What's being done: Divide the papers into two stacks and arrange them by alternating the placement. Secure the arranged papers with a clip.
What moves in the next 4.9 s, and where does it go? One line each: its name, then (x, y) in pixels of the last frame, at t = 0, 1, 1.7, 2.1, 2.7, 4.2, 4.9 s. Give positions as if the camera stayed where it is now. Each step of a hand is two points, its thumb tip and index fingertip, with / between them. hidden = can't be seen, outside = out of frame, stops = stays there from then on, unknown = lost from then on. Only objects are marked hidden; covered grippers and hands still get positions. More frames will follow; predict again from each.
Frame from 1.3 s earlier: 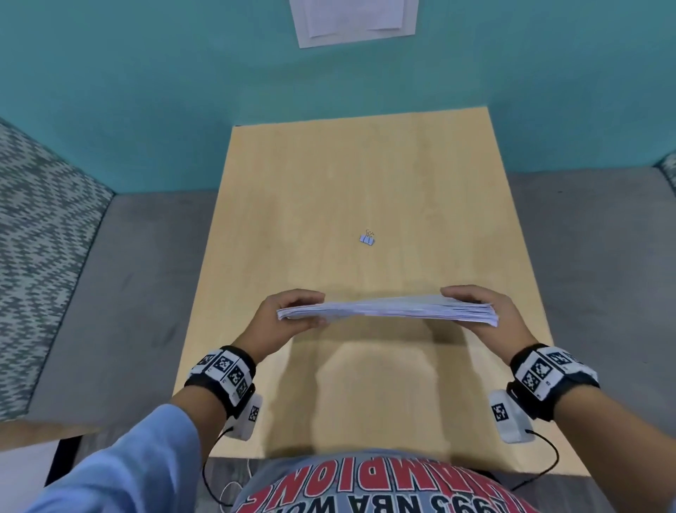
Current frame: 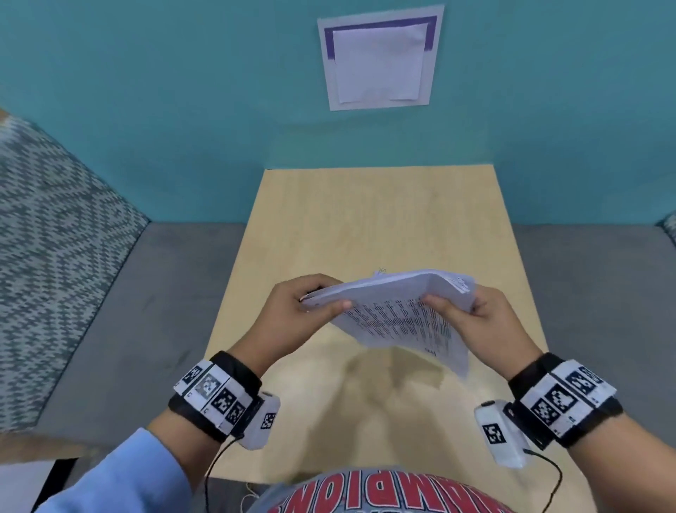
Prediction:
stack of printed white papers: (396, 312) (403, 314) (321, 334) (277, 340) (318, 320) (368, 342) (400, 351)
small light blue binder clip: (379, 273) (379, 273) (377, 273) (376, 273) (416, 244) (443, 278) (445, 250)
left hand: (346, 301)/(343, 295) (380, 311)/(376, 302) (296, 282)/(298, 300) (259, 305)/(231, 317) (298, 285)/(288, 312) (332, 308)/(376, 304) (382, 285)/(362, 310)
right hand: (427, 296)/(421, 294) (423, 316)/(424, 305) (385, 269)/(380, 289) (377, 266)/(380, 271) (422, 254)/(426, 232) (457, 290)/(469, 289) (447, 263)/(447, 230)

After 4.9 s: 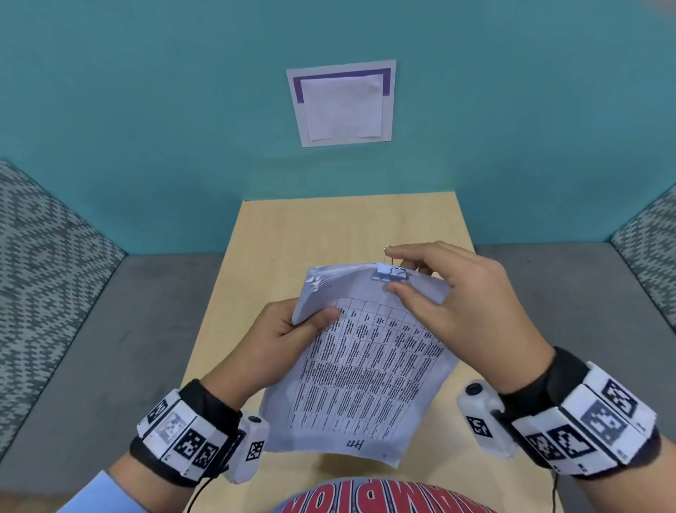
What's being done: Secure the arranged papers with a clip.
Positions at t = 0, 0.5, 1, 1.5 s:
stack of printed white papers: (359, 367) (356, 357) (353, 346) (362, 342)
small light blue binder clip: (390, 273) (377, 273) (356, 251) (361, 275)
left hand: (339, 307)/(325, 331) (333, 303)/(317, 326) (316, 291)/(325, 308) (316, 367)/(320, 355)
right hand: (391, 284)/(390, 256) (390, 264)/(378, 281) (400, 277)/(423, 242) (394, 350)/(388, 333)

